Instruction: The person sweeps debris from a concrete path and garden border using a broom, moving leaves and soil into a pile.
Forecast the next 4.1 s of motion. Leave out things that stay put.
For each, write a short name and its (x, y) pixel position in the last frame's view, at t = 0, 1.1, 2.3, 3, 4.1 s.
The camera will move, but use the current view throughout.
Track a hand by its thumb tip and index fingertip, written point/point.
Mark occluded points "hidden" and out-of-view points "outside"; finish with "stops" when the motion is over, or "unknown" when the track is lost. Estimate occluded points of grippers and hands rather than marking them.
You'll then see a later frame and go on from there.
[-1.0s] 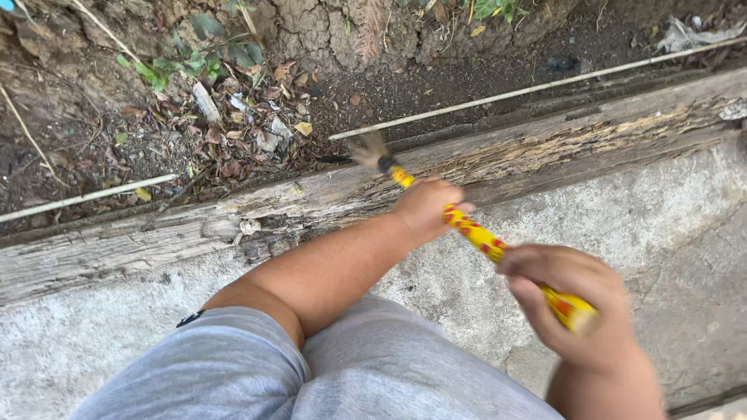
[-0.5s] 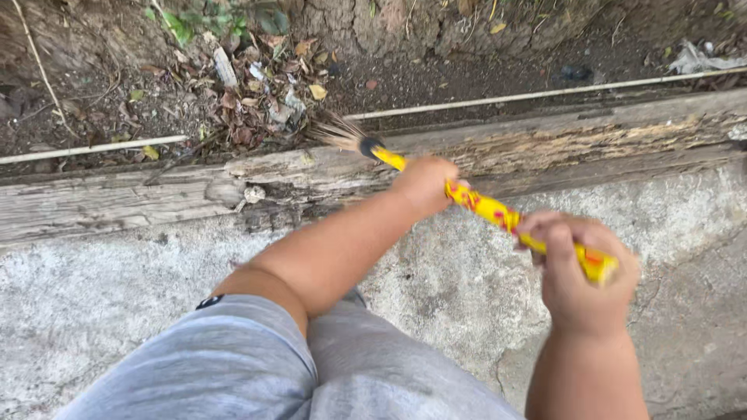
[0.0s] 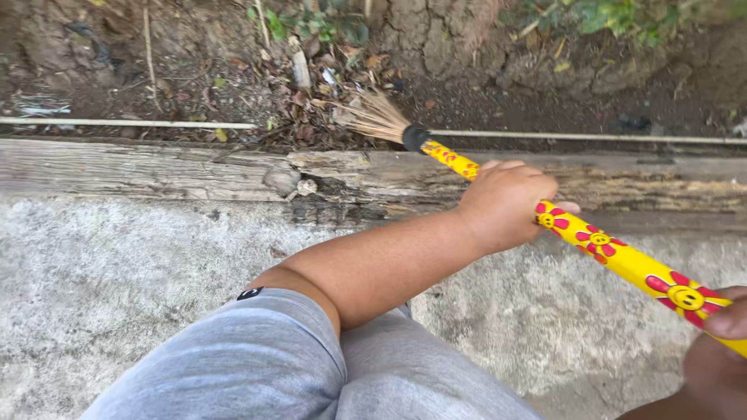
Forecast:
broom with yellow flowered handle: (539, 211) (186, 126) (97, 33) (151, 31) (242, 101)
pile of dry leaves and debris: (327, 93) outside outside outside (203, 17)
long thin dry twig: (149, 56) (149, 56) outside (151, 13) (251, 55)
left hand: (575, 213)/(542, 207) (238, 139)/(223, 144) (185, 39)/(169, 66) (250, 54)/(217, 69) (299, 113)/(280, 120)
right hand: outside/(721, 325) (140, 148)/(141, 138) (46, 69)/(48, 48) (49, 48)/(38, 36) (186, 123)/(189, 121)

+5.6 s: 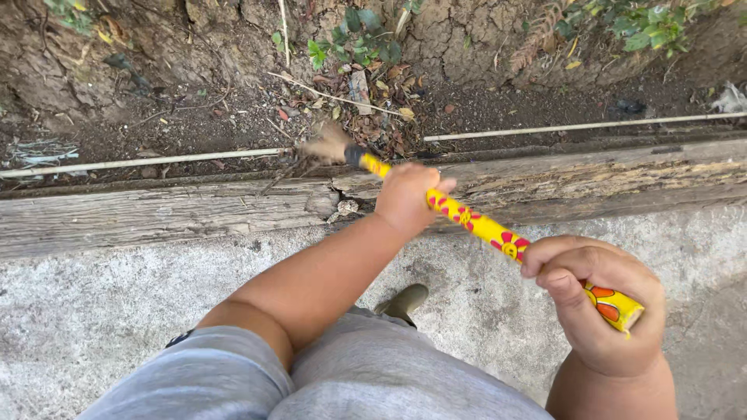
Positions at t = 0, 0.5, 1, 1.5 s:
broom with yellow flowered handle: (444, 204) (479, 211) (504, 210) (555, 227)
pile of dry leaves and debris: (356, 114) (373, 118) (384, 113) (399, 103)
left hand: (455, 185)/(433, 193) (488, 196)/(464, 202) (509, 197)/(484, 202) (558, 218)/(526, 224)
right hand: (554, 272)/(550, 281) (612, 293)/(609, 293) (648, 289)/(640, 295) outside

